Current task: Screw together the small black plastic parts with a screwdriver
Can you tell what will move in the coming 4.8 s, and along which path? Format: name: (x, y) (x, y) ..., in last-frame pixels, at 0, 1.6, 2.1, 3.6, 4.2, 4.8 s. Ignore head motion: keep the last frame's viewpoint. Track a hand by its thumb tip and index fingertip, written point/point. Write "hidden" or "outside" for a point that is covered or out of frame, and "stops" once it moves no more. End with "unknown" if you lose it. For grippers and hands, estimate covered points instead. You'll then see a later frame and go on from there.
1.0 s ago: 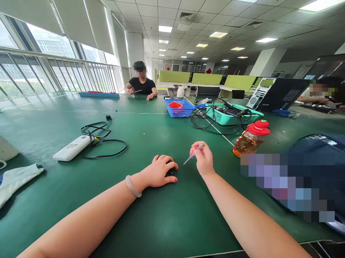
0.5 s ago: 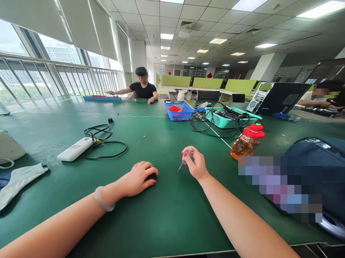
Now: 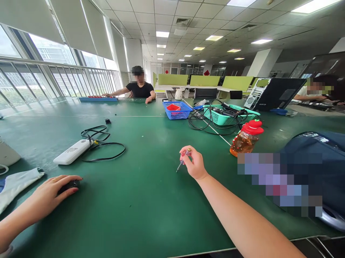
small black plastic parts: (71, 186) (56, 187) (58, 188) (59, 189) (61, 190) (63, 187)
left hand: (78, 187)/(81, 179) (47, 178)/(55, 172) (51, 184)/(62, 179) (55, 187)/(56, 183) (61, 189)/(71, 182) (66, 187)/(74, 180)

